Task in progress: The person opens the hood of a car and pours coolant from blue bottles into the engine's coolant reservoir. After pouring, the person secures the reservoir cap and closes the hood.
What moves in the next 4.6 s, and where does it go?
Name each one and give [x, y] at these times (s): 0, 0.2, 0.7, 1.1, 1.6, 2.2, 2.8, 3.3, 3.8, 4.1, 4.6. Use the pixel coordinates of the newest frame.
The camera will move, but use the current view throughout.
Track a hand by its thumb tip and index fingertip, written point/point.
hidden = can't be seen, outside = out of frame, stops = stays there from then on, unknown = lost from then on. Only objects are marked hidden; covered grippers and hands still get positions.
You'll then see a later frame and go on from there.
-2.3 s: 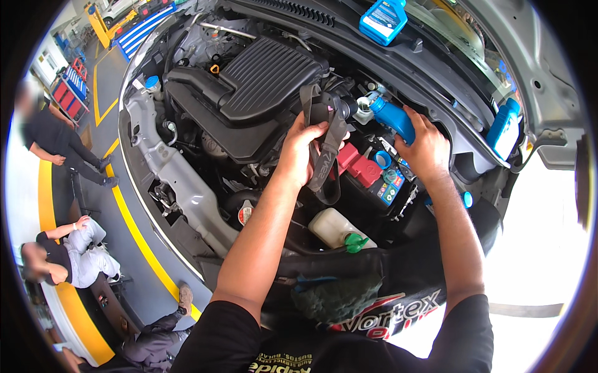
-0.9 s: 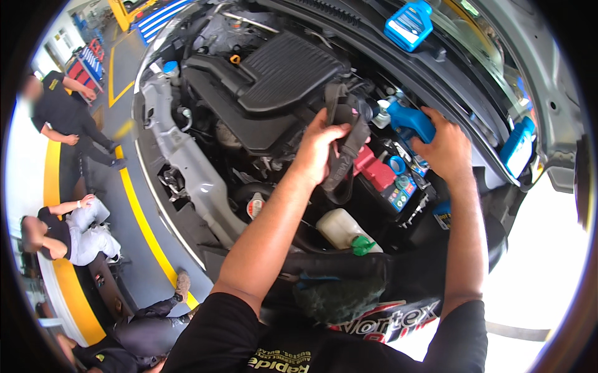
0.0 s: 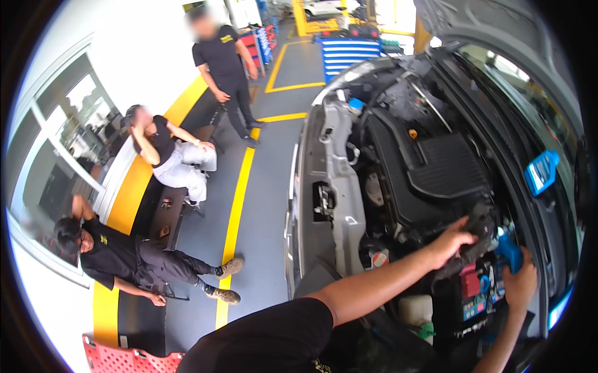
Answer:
black headlamp with strap: [479, 229] [469, 219] [470, 223] [471, 224] [470, 223] [476, 224] [476, 225] [475, 226] [466, 220] [470, 229] [468, 226]
left hand: [473, 240]/[482, 224] [462, 233]/[471, 223] [462, 233]/[472, 223] [462, 234]/[472, 223] [463, 237]/[472, 224] [469, 237]/[479, 221] [468, 238]/[478, 223] [468, 239]/[478, 224] [461, 236]/[470, 225] stops

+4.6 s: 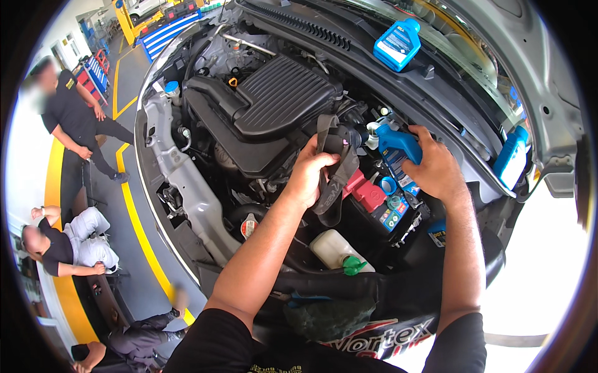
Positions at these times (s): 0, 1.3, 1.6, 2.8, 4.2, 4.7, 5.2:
left hand: [331, 156]/[338, 137] [333, 156]/[340, 137] [331, 156]/[340, 138] [332, 156]/[340, 137] [329, 154]/[338, 137] [322, 158]/[333, 140] [333, 155]/[327, 143]
right hand: [408, 163]/[415, 129] [412, 157]/[417, 123] [411, 160]/[417, 127] [415, 165]/[419, 134] [416, 162]/[416, 134] [411, 161]/[414, 135] [401, 167]/[405, 141]

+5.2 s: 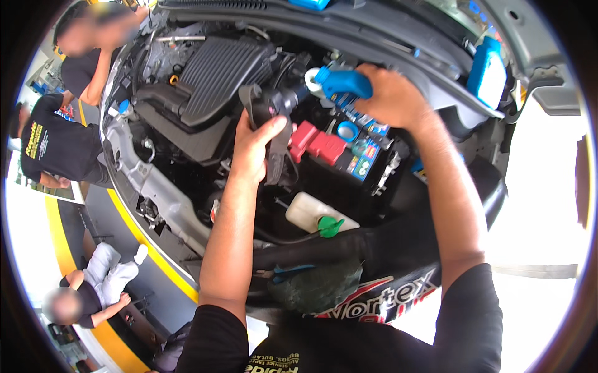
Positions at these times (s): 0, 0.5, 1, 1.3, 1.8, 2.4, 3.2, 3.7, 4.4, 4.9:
open blue fluid bottle: [344, 86] [326, 81] [372, 71] [346, 84] [348, 87] [347, 88] [352, 87] [349, 87] hidden hidden
black headlamp with strap: [271, 105] [261, 105] [311, 83] [284, 102] [283, 103] [277, 107] [284, 104] [286, 104] [300, 88] [297, 83]
left hand: [278, 118]/[273, 107] [286, 107]/[293, 107] [324, 101]/[293, 86] [294, 108]/[290, 98] [282, 105]/[281, 100] [276, 110]/[277, 97] [279, 109]/[279, 97] [282, 111]/[281, 99] [317, 100]/[303, 79] [316, 98]/[291, 80]
right hand: [360, 110]/[359, 81] [350, 99]/[343, 66] [369, 82]/[356, 58] [362, 102]/[354, 69] [365, 106]/[357, 70] [364, 104]/[355, 68] [371, 100]/[359, 64] [370, 101]/[360, 65] unknown

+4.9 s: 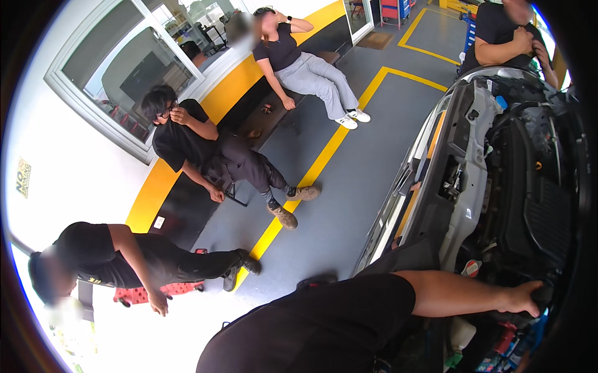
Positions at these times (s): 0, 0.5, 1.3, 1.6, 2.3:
left hand: [532, 317]/[543, 289] [531, 324]/[543, 294] [534, 302]/[537, 293] stops

